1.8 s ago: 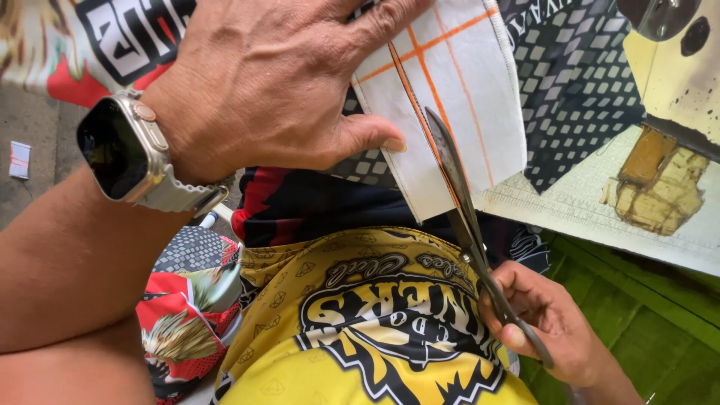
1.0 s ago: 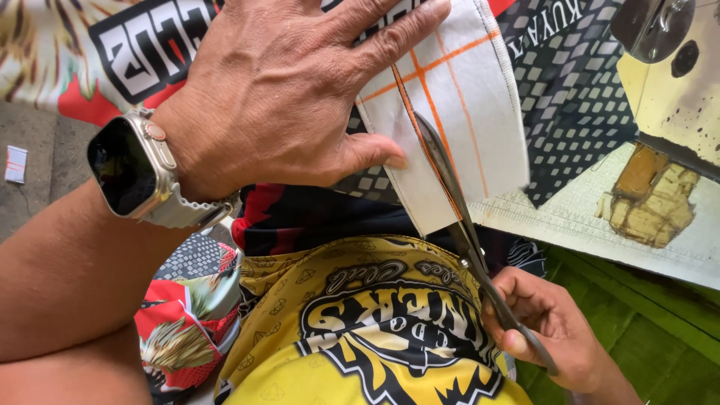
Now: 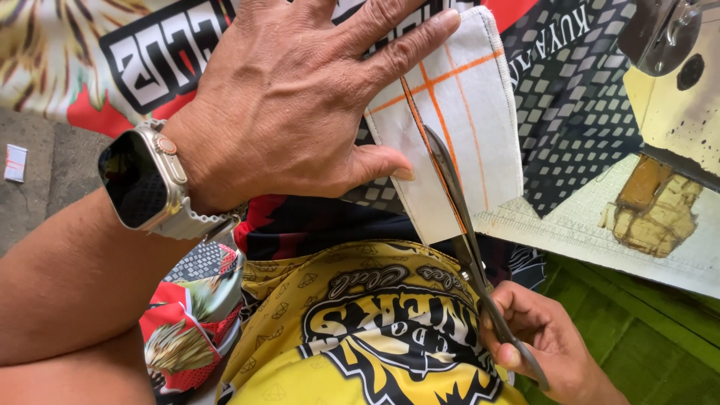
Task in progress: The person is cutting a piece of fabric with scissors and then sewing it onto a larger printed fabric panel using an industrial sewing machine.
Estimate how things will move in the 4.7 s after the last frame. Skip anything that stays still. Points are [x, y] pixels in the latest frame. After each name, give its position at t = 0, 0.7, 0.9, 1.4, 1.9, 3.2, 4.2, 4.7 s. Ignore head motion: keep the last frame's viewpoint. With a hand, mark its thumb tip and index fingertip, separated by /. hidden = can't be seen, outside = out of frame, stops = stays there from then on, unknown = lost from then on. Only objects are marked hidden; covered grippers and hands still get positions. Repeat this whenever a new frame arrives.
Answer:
large metal scissors: [472, 259] [469, 242] [468, 240] [466, 241] [460, 232] [463, 234] [497, 284] [480, 255]
white fabric piece with orange lines: [450, 128] [449, 130] [449, 128] [451, 126] [450, 127] [453, 135] hidden [466, 181]
red and black eagle-print fabric panel: [288, 54] [288, 54] [288, 54] [288, 54] [288, 54] [288, 54] hidden [347, 81]
left hand: [412, 174]/[451, 15] [410, 170]/[454, 12] [410, 169]/[456, 6] [410, 166]/outside [415, 173]/outside [410, 182]/outside unknown
right hand: [497, 343]/[493, 336] [488, 336]/[489, 324] [483, 333]/[486, 320] [482, 330]/[485, 323] [476, 321]/[475, 306] [483, 324]/[489, 315] [551, 380]/[526, 363] [538, 349]/[505, 327]

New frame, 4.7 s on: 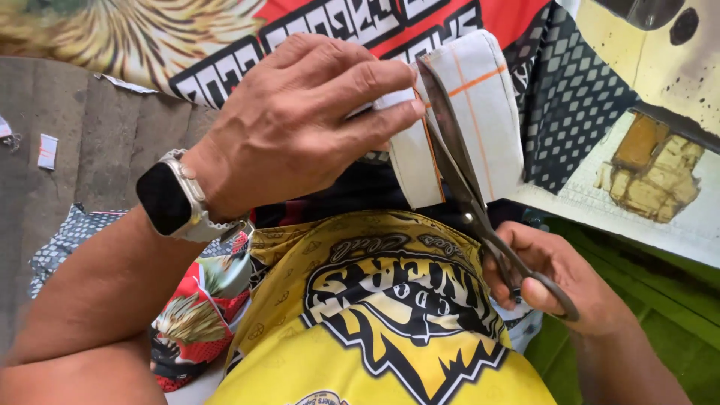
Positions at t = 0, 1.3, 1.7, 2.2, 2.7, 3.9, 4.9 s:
large metal scissors: [474, 209] [443, 170] [439, 171] [432, 171] [430, 168] [427, 161] [423, 161]
white fabric piece with orange lines: [452, 121] [458, 105] [451, 109] [441, 114] [435, 114] [442, 118] [438, 120]
red and black eagle-print fabric panel: [343, 28] outside [328, 3] [313, 10] [307, 11] [319, 13] [317, 17]
left hand: [397, 119]/[416, 106] [397, 121]/[408, 119] [391, 118]/[398, 116] [391, 118]/[392, 116] [384, 123]/[389, 123] [388, 129]/[395, 127] [387, 128]/[390, 129]
right hand: [525, 291]/[497, 280] [486, 257]/[459, 240] [474, 258]/[450, 237] [468, 257]/[441, 235] [464, 253]/[434, 230] [459, 251]/[433, 230] [451, 248]/[427, 228]

